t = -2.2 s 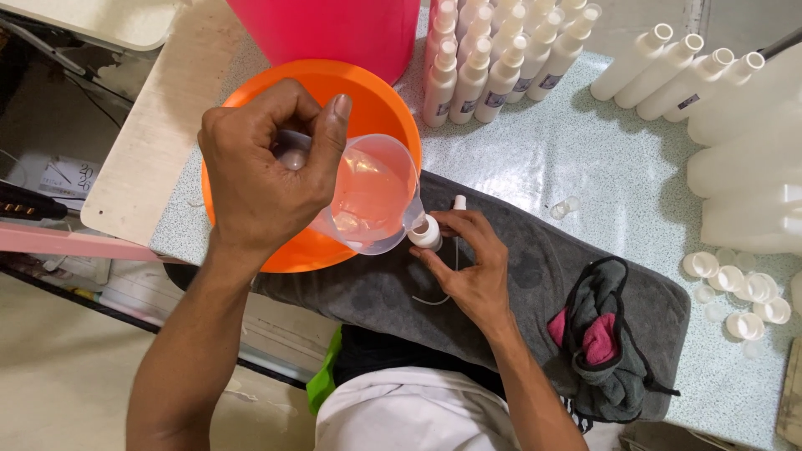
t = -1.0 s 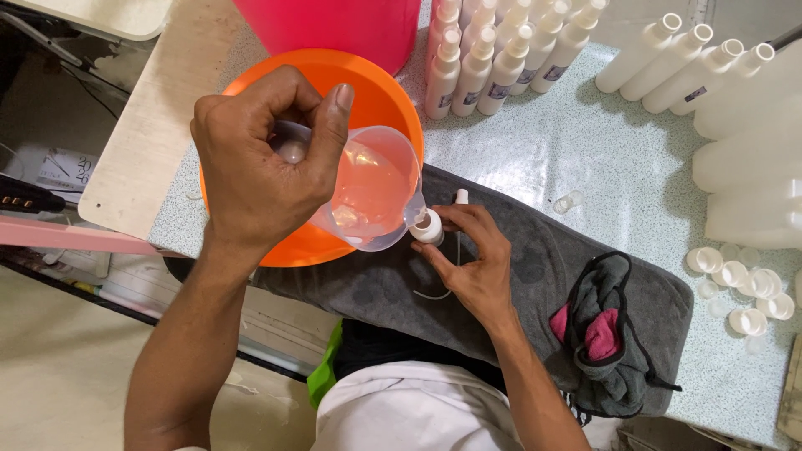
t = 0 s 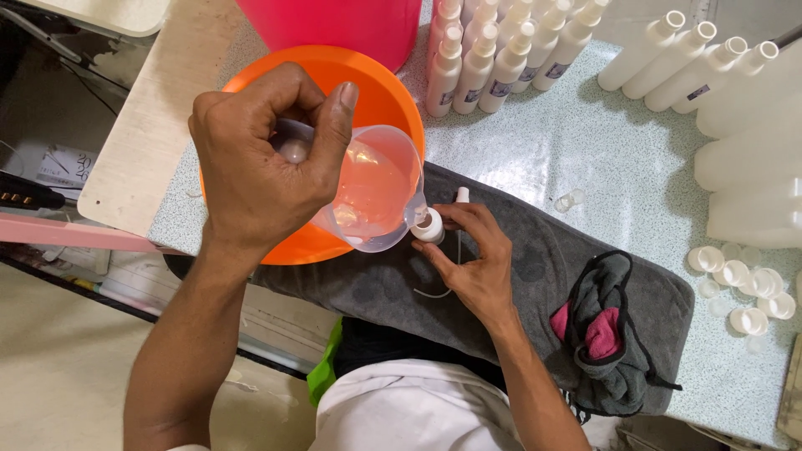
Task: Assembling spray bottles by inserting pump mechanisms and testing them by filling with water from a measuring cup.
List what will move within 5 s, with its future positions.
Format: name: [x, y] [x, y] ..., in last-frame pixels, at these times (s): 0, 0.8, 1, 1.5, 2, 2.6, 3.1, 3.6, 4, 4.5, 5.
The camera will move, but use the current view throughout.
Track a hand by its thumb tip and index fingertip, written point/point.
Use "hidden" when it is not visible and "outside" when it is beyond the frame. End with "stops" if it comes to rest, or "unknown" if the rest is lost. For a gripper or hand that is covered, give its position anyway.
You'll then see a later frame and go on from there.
left hand: [348, 86]/[310, 144] [350, 87]/[311, 146] [350, 87]/[311, 146] [352, 90]/[313, 146] [353, 90]/[313, 147] [347, 87]/[309, 144] [350, 92]/[312, 150] [357, 98]/[314, 151] stops

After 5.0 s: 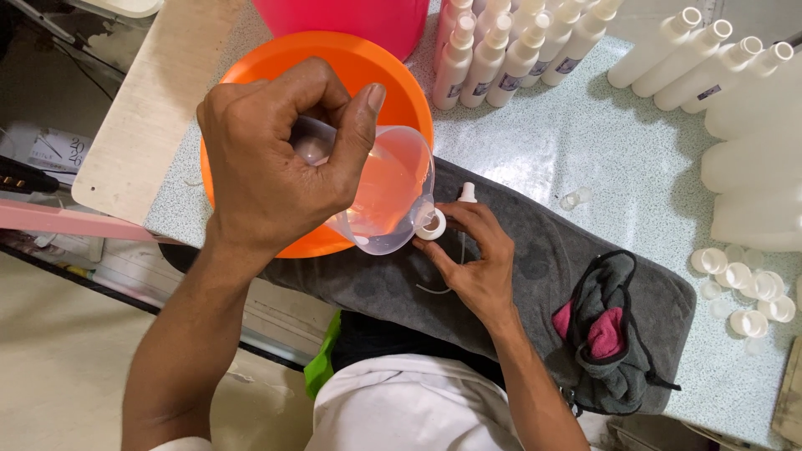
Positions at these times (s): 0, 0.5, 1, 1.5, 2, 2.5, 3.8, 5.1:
clear plastic measuring cup: [380, 189] [379, 189] [379, 190] [380, 191] [381, 191] [380, 192] [359, 182] [290, 180]
white plastic bottle: [430, 224] [429, 225] [429, 225] [430, 224] [430, 224] [429, 224] [428, 224] [521, 240]
left hand: [374, 88]/[325, 142] [373, 89]/[325, 140] [374, 91]/[325, 140] [375, 91]/[327, 142] [375, 93]/[328, 143] [377, 93]/[329, 143] [308, 77]/[295, 131] [267, 231]/[228, 218]
right hand: [415, 239]/[433, 208] [415, 239]/[434, 207] [416, 239]/[434, 208] [416, 238]/[434, 209] [416, 237]/[436, 208] [414, 238]/[435, 208] [410, 240]/[433, 209] [508, 252]/[547, 233]

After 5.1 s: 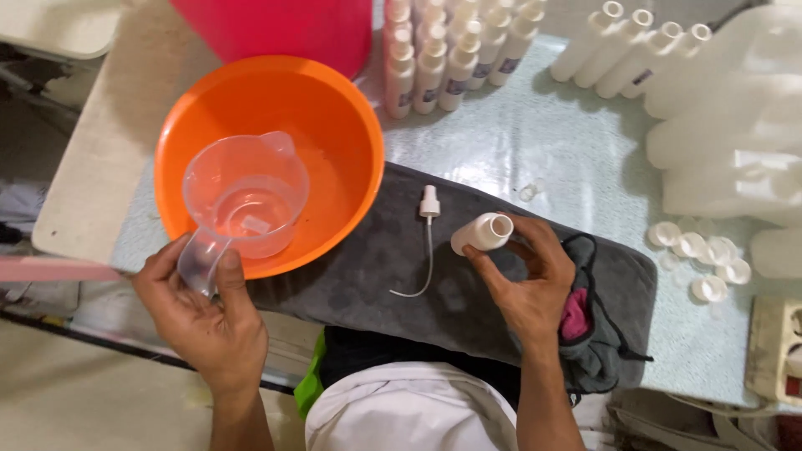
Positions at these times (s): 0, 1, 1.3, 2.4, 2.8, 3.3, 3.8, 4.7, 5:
clear plastic measuring cup: [246, 200] [283, 203] stops
white spray pump with dip tube: [430, 208] [430, 208] [430, 208] [430, 208] [430, 208] [430, 208] [430, 208] [508, 297] [572, 302]
gray and pink cloth: [586, 319] [586, 319] [586, 319] [586, 319] [586, 319] [568, 319] [569, 302] [573, 327] [576, 319]
left hand: [224, 253]/[184, 244] [288, 270]/[253, 270] [307, 273]/[253, 268] [462, 264]/[461, 239] [593, 384]/[573, 312] [564, 306]/[561, 302] [442, 234]/[442, 215] [504, 300]/[523, 288] [585, 315]/[568, 289]
right hand: [468, 246]/[502, 224] [484, 244]/[503, 219] [480, 249]/[514, 212] [501, 294]/[530, 253] [603, 235]/[597, 211] [589, 305]/[577, 298] [597, 295]/[588, 271] [592, 339]/[587, 330] [592, 328]/[593, 316]

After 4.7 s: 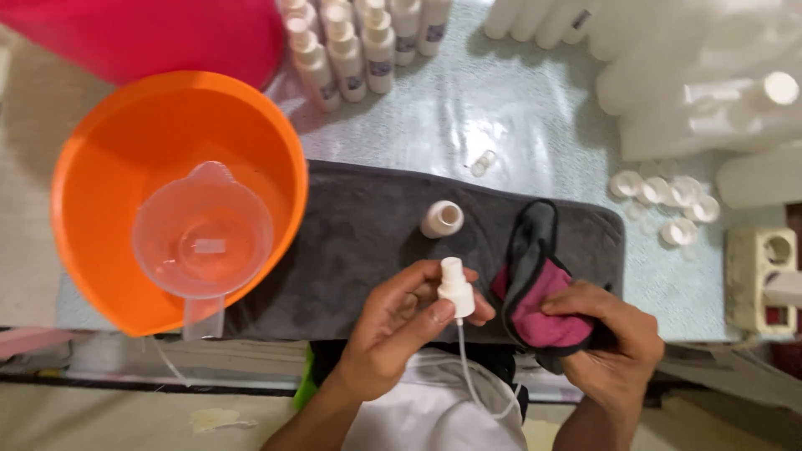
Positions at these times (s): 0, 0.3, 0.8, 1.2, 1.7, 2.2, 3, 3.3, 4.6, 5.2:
white spray pump with dip tube: [456, 298] [527, 287] [552, 271] [566, 276] [554, 277] [486, 318] [318, 268] [318, 262] [401, 219] [444, 206]
gray and pink cloth: [544, 301] [550, 292] [566, 287] [590, 288] [565, 266] [568, 252] [526, 254] [527, 251] [537, 256] [536, 254]
left hand: [449, 305]/[472, 284] [539, 302]/[524, 272] [570, 292]/[551, 250] [585, 293]/[564, 258] [560, 289]/[547, 277] [495, 329]/[480, 317] [312, 273]/[309, 248] [314, 266]/[313, 246] [415, 223]/[401, 208] [456, 217]/[450, 190]
right hand: [558, 316]/[552, 308] [557, 304]/[555, 294] [578, 265]/[606, 267] [662, 283]/[673, 275] [565, 272]/[597, 241] [597, 233]/[619, 205] [524, 245]/[532, 249] [517, 241]/[535, 215] [458, 253]/[442, 190] [449, 242]/[441, 199]

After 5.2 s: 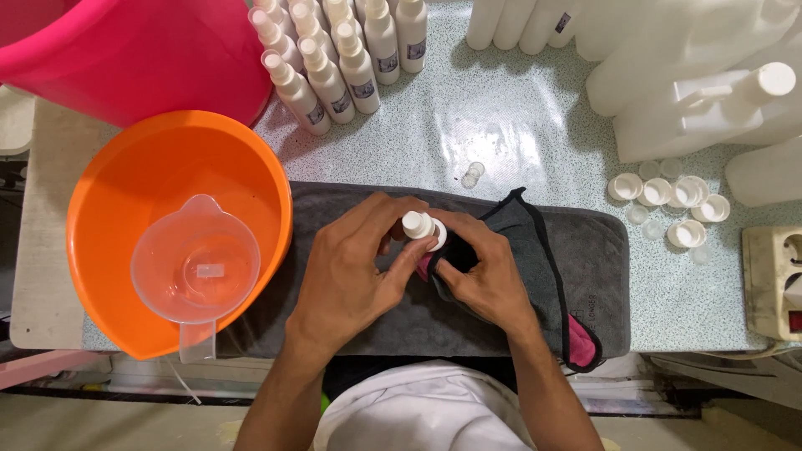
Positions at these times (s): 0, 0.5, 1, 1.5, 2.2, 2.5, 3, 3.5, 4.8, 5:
left hand: [431, 237]/[424, 211] [433, 241]/[438, 217] [433, 250]/[439, 218] [426, 241]/[442, 211] [435, 247]/[429, 222] [429, 246]/[420, 216] [438, 246]/[424, 213] [435, 243]/[418, 198] [441, 241]/[427, 198] [455, 249]/[422, 194]
right hand: [439, 258]/[427, 216] [435, 256]/[424, 217] [430, 253]/[425, 221] [447, 258]/[446, 218] [436, 254]/[438, 219] [427, 250]/[431, 219] [437, 250]/[436, 221] [439, 249]/[441, 218] [445, 250]/[448, 218] [432, 253]/[439, 220]

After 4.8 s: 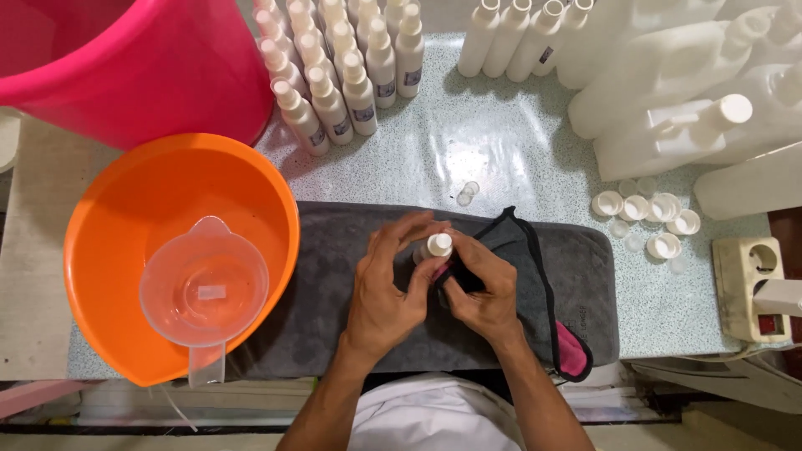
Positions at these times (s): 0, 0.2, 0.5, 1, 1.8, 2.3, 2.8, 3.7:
white plastic bottle: [427, 252] [427, 256] [425, 252] [427, 256] [425, 265] [443, 284] [455, 297] [406, 176]
white spray pump with dip tube: [439, 246] [435, 249] [433, 245] [432, 249] [425, 261] [446, 281] [454, 293] [409, 162]
gray and pink cloth: [524, 283] [523, 284] [522, 283] [523, 283] [522, 287] [525, 296] [536, 303] [504, 295]
left hand: [444, 257]/[431, 216] [458, 264]/[427, 213] [444, 260]/[433, 210] [454, 266]/[419, 207] [470, 254]/[437, 208] [500, 274]/[485, 254] [514, 299]/[496, 319] [445, 165]/[435, 144]
right hand: [444, 266]/[447, 234] [432, 269]/[440, 236] [440, 266]/[445, 235] [429, 265]/[433, 232] [417, 264]/[441, 228] [425, 284]/[439, 247] [429, 284]/[451, 240] [488, 335]/[470, 308]

